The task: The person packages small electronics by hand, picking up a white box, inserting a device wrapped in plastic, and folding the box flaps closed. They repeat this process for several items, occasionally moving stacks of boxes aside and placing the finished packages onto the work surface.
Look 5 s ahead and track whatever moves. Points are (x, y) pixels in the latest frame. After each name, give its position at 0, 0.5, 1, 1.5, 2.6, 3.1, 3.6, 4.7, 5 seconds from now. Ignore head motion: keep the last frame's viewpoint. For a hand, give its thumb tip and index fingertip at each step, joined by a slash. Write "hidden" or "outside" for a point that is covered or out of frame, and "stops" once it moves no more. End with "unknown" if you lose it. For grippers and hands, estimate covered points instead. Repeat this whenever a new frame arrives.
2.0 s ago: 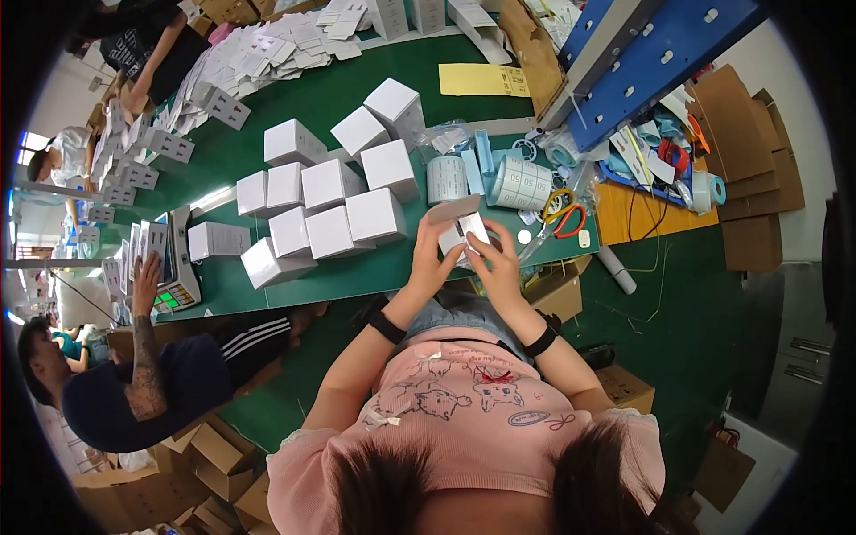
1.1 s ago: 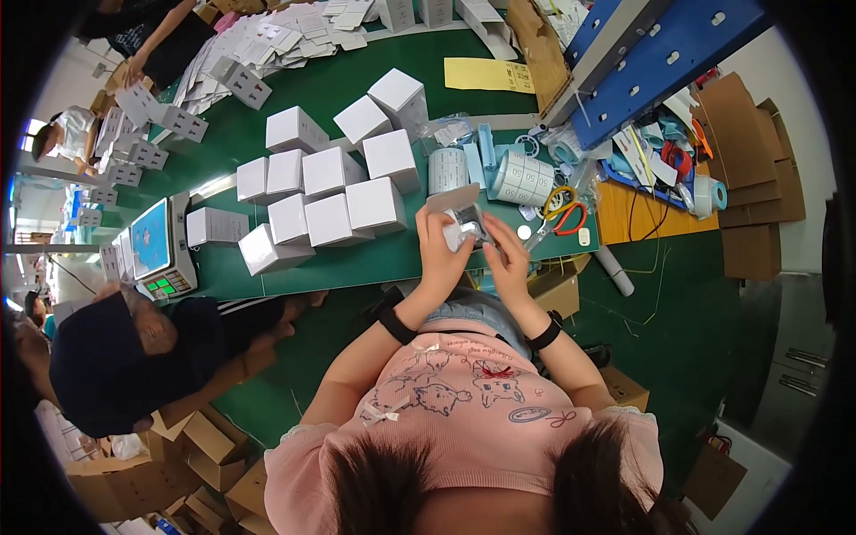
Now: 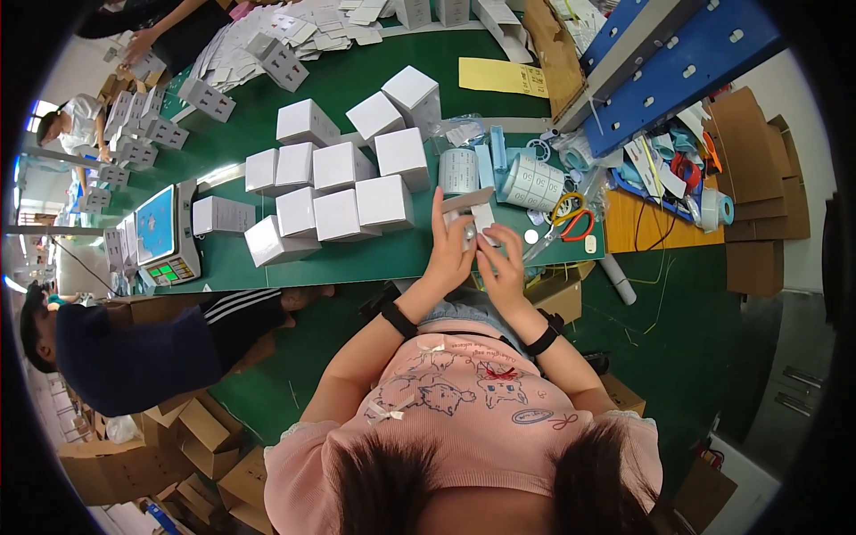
white product box: (469, 219) (467, 226) (483, 242) hidden (447, 221) (442, 222) (445, 222) (450, 226) (451, 229)
white product box: (278, 63) (278, 63) (278, 63) (215, 81) (525, 190) (513, 222) (521, 222) stops
left hand: (471, 235)/(463, 219) (474, 241)/(445, 203) (493, 254)/(472, 219) (469, 223)/(467, 200) (449, 238)/(435, 213) (447, 238)/(419, 205) (445, 242)/(407, 188) (438, 250)/(454, 226) (440, 254)/(453, 231)
right hand: (483, 252)/(484, 237) (510, 144)/(501, 126) (298, 25)/(288, 15) (234, 83)/(223, 78) (554, 192)/(540, 182) (504, 248)/(499, 237) (458, 269)/(459, 241) (457, 254)/(454, 235) (460, 254)/(456, 240)

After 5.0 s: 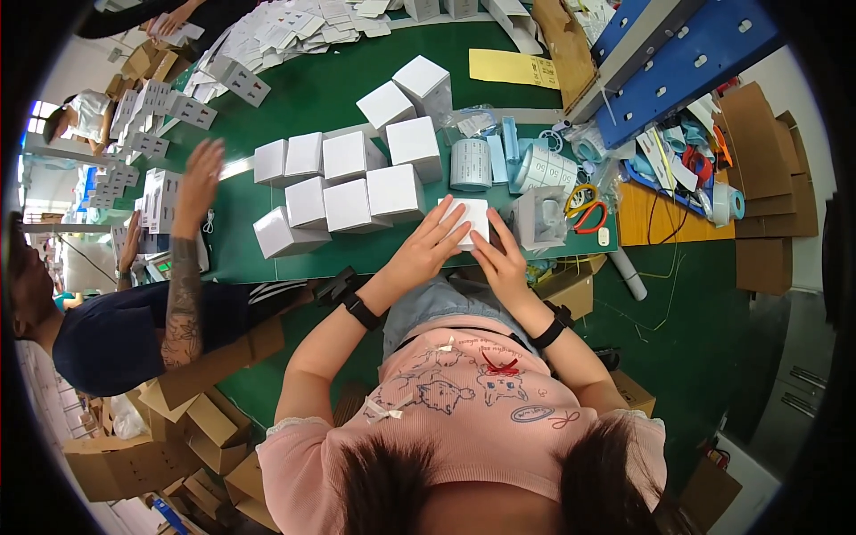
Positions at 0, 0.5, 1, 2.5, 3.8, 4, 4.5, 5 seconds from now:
white product box: (467, 223) (464, 223) (465, 226) (460, 220) (214, 156) (253, 151) (262, 162) (262, 162)
white product box: (540, 218) (540, 218) (540, 218) (540, 218) (540, 218) (540, 218) (525, 203) (509, 212)
left hand: (455, 249)/(469, 225) (451, 249)/(465, 231) (462, 256)/(474, 230) (462, 243)/(477, 222) (209, 165)/(177, 133) (250, 159)/(224, 132) (387, 250)/(380, 191) (494, 217)/(481, 187)
right hand: (476, 249)/(471, 235) (472, 249)/(470, 240) (471, 259)/(482, 229) (467, 246)/(484, 200) (569, 287)/(577, 249) (611, 238)/(634, 202) (501, 230)/(553, 185) (509, 246)/(538, 214)

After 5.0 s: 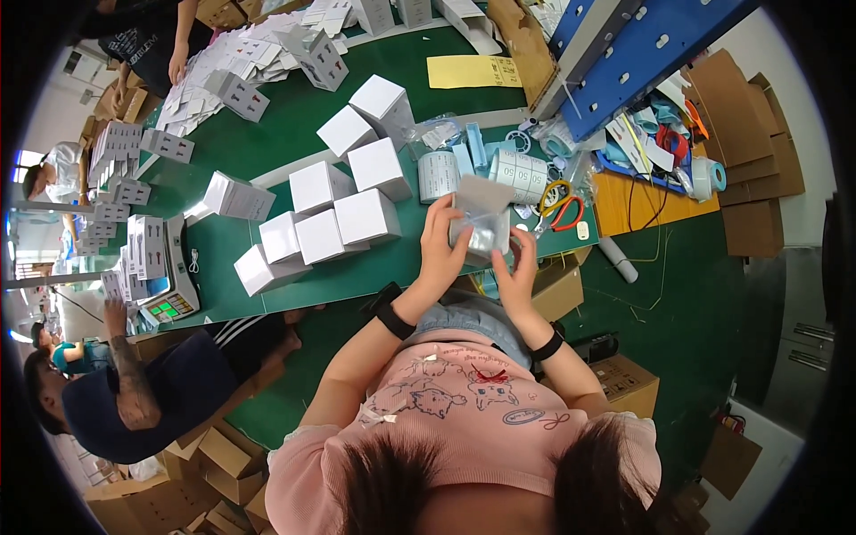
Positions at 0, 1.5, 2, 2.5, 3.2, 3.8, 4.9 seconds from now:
white product box: (480, 222) (480, 243) (478, 257) (450, 234) (440, 222) stops
white product box: (317, 60) (317, 60) (365, 37) outside (490, 212) (497, 210) (522, 239)
left hand: (466, 229)/(449, 201) (473, 266)/(489, 235) (485, 291)/(498, 257) (447, 256)/(468, 238) (446, 262)/(456, 227) (484, 276)/(479, 229) (509, 252)/(486, 197)
right hand: (484, 256)/(509, 220) (508, 149)/(497, 117) (367, 40)/(375, 28) (520, 29)/(520, 15) (506, 237)/(499, 222) (493, 242)/(511, 185) (518, 272)/(536, 237)

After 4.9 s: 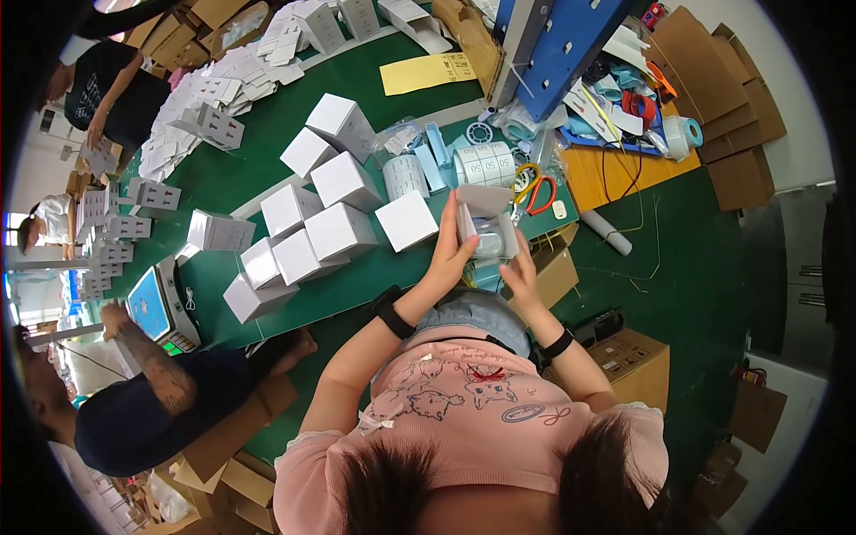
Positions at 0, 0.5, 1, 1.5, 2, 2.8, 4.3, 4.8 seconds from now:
white product box: (407, 221) (407, 221) (407, 221) (407, 221) (407, 221) (410, 221) (215, 233) (215, 233)
white product box: (487, 227) (484, 235) (487, 231) (482, 234) (481, 234) (484, 232) (239, 206) (239, 206)
white product box: (155, 195) (155, 195) (155, 195) (155, 195) (155, 195) (155, 195) (154, 187) (138, 181)
left hand: (480, 243)/(450, 192) (475, 265)/(477, 227) (477, 257)/(485, 227) (478, 262)/(485, 233) (475, 264)/(473, 252) (424, 241)/(430, 204) (162, 182)/(147, 179) (202, 160)/(197, 155)
right hand: (493, 261)/(507, 224) (484, 250)/(502, 209) (497, 253)/(492, 229) (499, 258)/(491, 241) (498, 258)/(491, 242) (500, 254)/(492, 214) (263, 186)/(239, 153) (304, 162)/(288, 127)

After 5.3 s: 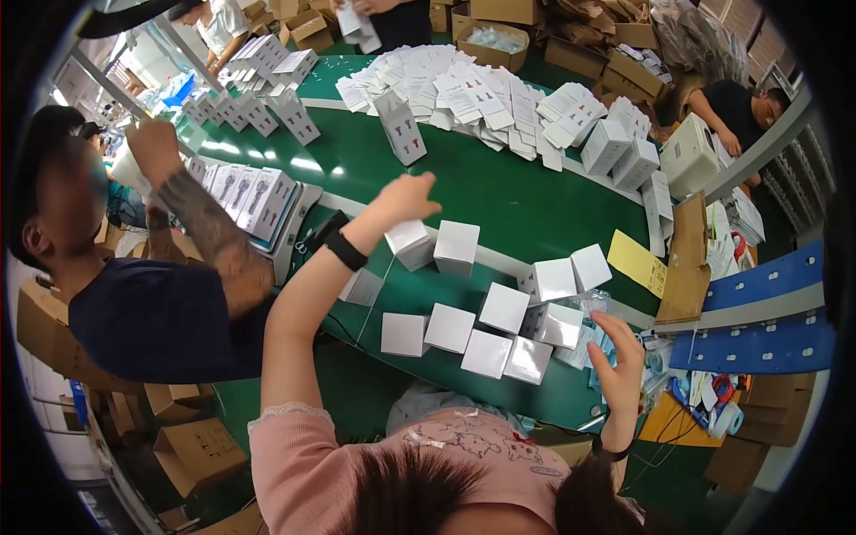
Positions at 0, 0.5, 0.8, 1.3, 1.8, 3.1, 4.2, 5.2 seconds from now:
white product box: (400, 128) (407, 131) (435, 75) (480, 67) (597, 202) (595, 369) (610, 410) (611, 413)
left hand: (434, 210)/(430, 181) (399, 120)/(388, 112) (381, 17)/(385, 25) outside (531, 37)/(531, 51) (562, 399)/(563, 298) (581, 416)/(598, 406) (581, 414)/(604, 404)
right hand: (592, 351)/(595, 321) (601, 368)/(609, 345) (604, 334)/(608, 307) (607, 346)/(609, 316) (575, 314)/(673, 207) (541, 372)/(597, 311) (585, 412)/(600, 399) (593, 422)/(604, 411)

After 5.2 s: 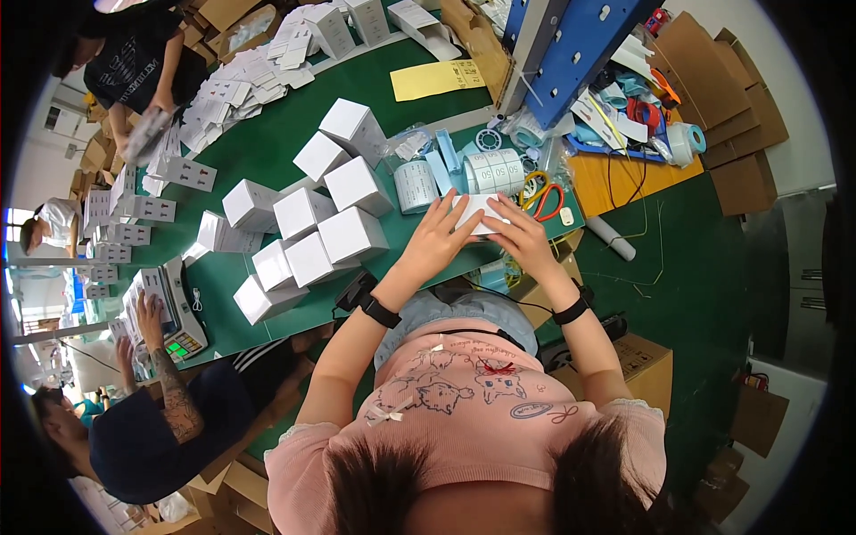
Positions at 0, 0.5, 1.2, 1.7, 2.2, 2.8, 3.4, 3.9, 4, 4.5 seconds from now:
white product box: (477, 214) (479, 221) (484, 220) (162, 326) (224, 275) (221, 272) (221, 272) (221, 272) (221, 272) hidden
white product box: (187, 173) (187, 173) (187, 173) (187, 173) (234, 141) (271, 172) (455, 199) (446, 222) (445, 226) (448, 231)
left hand: (471, 241)/(479, 213) (474, 249)/(481, 220) (477, 249)/(481, 242) (185, 343)/(139, 339) (242, 279)/(212, 274) (336, 240)/(230, 174) (456, 240)/(428, 195) (453, 245)/(437, 219) (447, 249)/(439, 226) (439, 248)/(429, 226)
right hand: (490, 239)/(484, 219) (493, 247)/(482, 234) (490, 244)/(490, 230) (227, 178)/(194, 131) (233, 135)/(226, 133) (243, 118)/(238, 96) (475, 240)/(480, 202) (464, 235)/(464, 212) (456, 243)/(448, 222) (452, 249)/(466, 205)

